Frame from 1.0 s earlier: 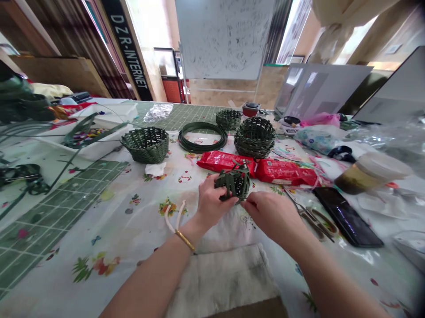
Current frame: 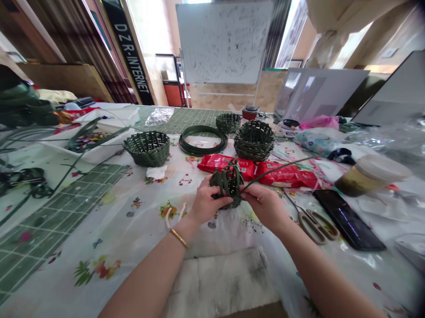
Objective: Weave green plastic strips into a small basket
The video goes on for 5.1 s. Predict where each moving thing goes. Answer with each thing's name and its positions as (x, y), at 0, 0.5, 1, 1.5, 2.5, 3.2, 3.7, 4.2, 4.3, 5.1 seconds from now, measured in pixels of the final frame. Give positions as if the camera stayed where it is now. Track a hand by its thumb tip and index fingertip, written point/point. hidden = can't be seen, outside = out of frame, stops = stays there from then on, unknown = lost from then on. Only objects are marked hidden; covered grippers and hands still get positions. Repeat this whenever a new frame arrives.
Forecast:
thin green plastic weaving strip: (272, 170) (271, 177) (254, 156) (252, 201) hidden hidden hidden hidden (302, 214) (268, 178)
left hand: (231, 198)/(229, 194) (232, 202)/(233, 196) (234, 202)/(232, 198) (231, 197)/(229, 195) (233, 199)/(229, 197) (230, 205)/(236, 196) (235, 206)/(237, 198) (238, 202)/(240, 199) (239, 202)/(240, 200) (237, 202)/(236, 201)
right hand: (244, 194)/(235, 193) (240, 197)/(236, 197) (238, 194)/(237, 188) (251, 182)/(247, 186) (242, 199)/(245, 205) (238, 201)/(250, 211) (243, 204)/(248, 212) (249, 203)/(247, 207) (250, 200)/(248, 202) (246, 197)/(249, 202)

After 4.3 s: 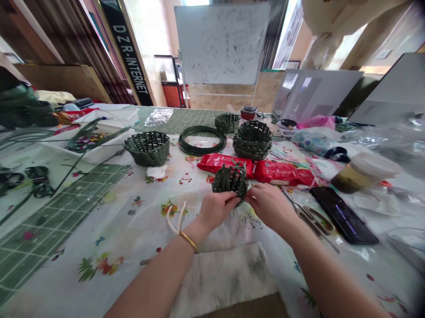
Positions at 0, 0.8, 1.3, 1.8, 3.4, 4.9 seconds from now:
small unfinished green woven basket: (230, 183) (228, 183) (226, 180) (220, 178) (228, 184) (227, 184)
thin green plastic weaving strip: (299, 209) (266, 176) (256, 229) (242, 212) (249, 183) (271, 223)
left hand: (238, 199)/(239, 197) (236, 199)/(236, 198) (233, 196)/(233, 198) (225, 197)/(225, 200) (234, 204)/(234, 206) (231, 201)/(229, 203)
right hand: (248, 197)/(247, 199) (245, 194)/(247, 199) (240, 202)/(236, 203) (239, 204)/(229, 201) (241, 196)/(244, 201) (245, 202)/(256, 210)

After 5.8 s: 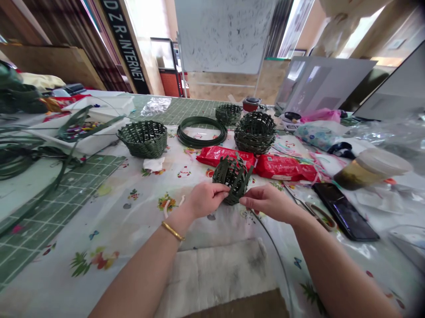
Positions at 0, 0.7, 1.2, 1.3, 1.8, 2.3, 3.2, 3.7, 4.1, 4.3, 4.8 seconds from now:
small unfinished green woven basket: (231, 179) (227, 178) (226, 177) (224, 177) (226, 176) (231, 175) (226, 168) (223, 174) stops
thin green plastic weaving strip: (269, 234) (277, 238) (272, 225) (274, 226) (283, 241) (273, 240) (263, 178) (251, 178) (264, 195) (253, 175) (258, 176)
left hand: (226, 194)/(231, 191) (235, 200)/(233, 201) (229, 198)/(225, 199) (228, 198)/(225, 199) (231, 199)/(229, 194) (230, 192)/(227, 190) (227, 185)/(226, 182) (230, 188)/(231, 184) (226, 186)/(229, 187) (226, 185)/(229, 177) (224, 181)/(224, 169)
right hand: (241, 199)/(250, 209) (234, 200)/(242, 213) (237, 201)/(234, 208) (238, 202)/(234, 208) (242, 202)/(243, 212) (242, 196)/(239, 201) (242, 184)/(241, 189) (242, 183)/(241, 187) (237, 194)/(230, 195) (238, 188)/(232, 188) (242, 185)/(239, 186)

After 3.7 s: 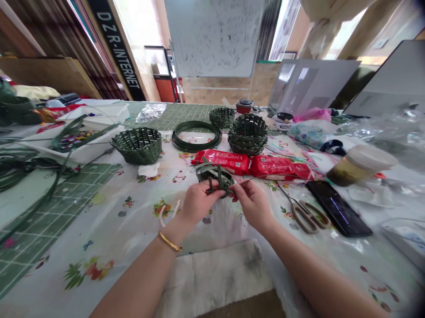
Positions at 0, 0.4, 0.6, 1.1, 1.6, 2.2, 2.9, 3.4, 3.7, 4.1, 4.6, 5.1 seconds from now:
small unfinished green woven basket: (215, 178) (214, 181) (215, 181) (213, 179) (215, 181) (216, 179) (223, 181) (224, 182) (223, 181) (221, 181) stops
thin green plastic weaving strip: (243, 180) (254, 196) (243, 177) (249, 178) (252, 184) (254, 195) (263, 208) (265, 208) (263, 202) (249, 172) (232, 156) (236, 186)
left hand: (223, 191)/(224, 186) (218, 189)/(222, 190) (219, 188)/(222, 180) (217, 185)/(216, 172) (219, 189)/(219, 177) (220, 193)/(223, 188) (227, 198)/(227, 194) (231, 207)/(227, 203) (228, 202)/(221, 204) (225, 198)/(222, 200) (221, 192)/(217, 192) (219, 190)/(217, 187)
right hand: (234, 185)/(233, 190) (229, 196)/(223, 198) (230, 191)/(225, 191) (234, 188)/(231, 189) (234, 191)/(226, 189) (229, 198)/(221, 197) (234, 191)/(235, 195) (235, 191)/(241, 197) (233, 189)/(235, 194) (234, 188)/(232, 192) (227, 192)/(228, 201) (226, 199)/(224, 202)

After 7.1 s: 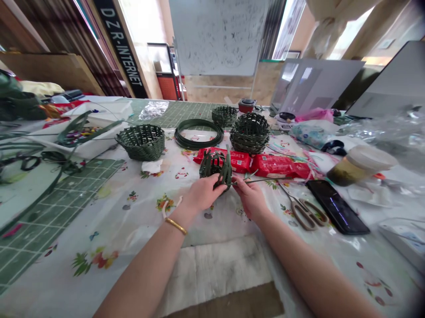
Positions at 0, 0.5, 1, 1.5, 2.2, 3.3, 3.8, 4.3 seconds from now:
small unfinished green woven basket: (216, 170) (212, 180) (217, 178) stops
thin green plastic weaving strip: (257, 180) (256, 193) (259, 186) (258, 186) (254, 191) (246, 182) (246, 185) (243, 184)
left hand: (225, 186)/(222, 186) (212, 187)/(207, 193) (214, 194)/(216, 180) (217, 193)/(219, 189) (219, 190)/(213, 189) (214, 190)/(214, 188) (220, 195)/(218, 192) (221, 194)/(215, 191)
right hand: (237, 178)/(234, 180) (225, 190)/(226, 193) (233, 185)/(233, 190) (232, 185)/(230, 187) (236, 184)/(236, 189) (235, 185)/(236, 182) (235, 187)/(236, 186) (228, 186)/(232, 188)

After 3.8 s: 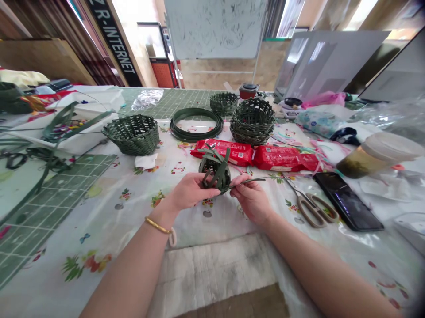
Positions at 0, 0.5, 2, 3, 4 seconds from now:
thin green plastic weaving strip: (248, 181) (245, 180) hidden (269, 210) (265, 228)
left hand: (219, 192)/(217, 189) (220, 191)/(214, 188) (221, 193)/(222, 184) (219, 199)/(222, 194) (220, 201)/(221, 199)
right hand: (236, 183)/(237, 183) (229, 182)/(233, 183) (223, 192)/(224, 189) (227, 194)/(222, 196) (228, 198)/(220, 194)

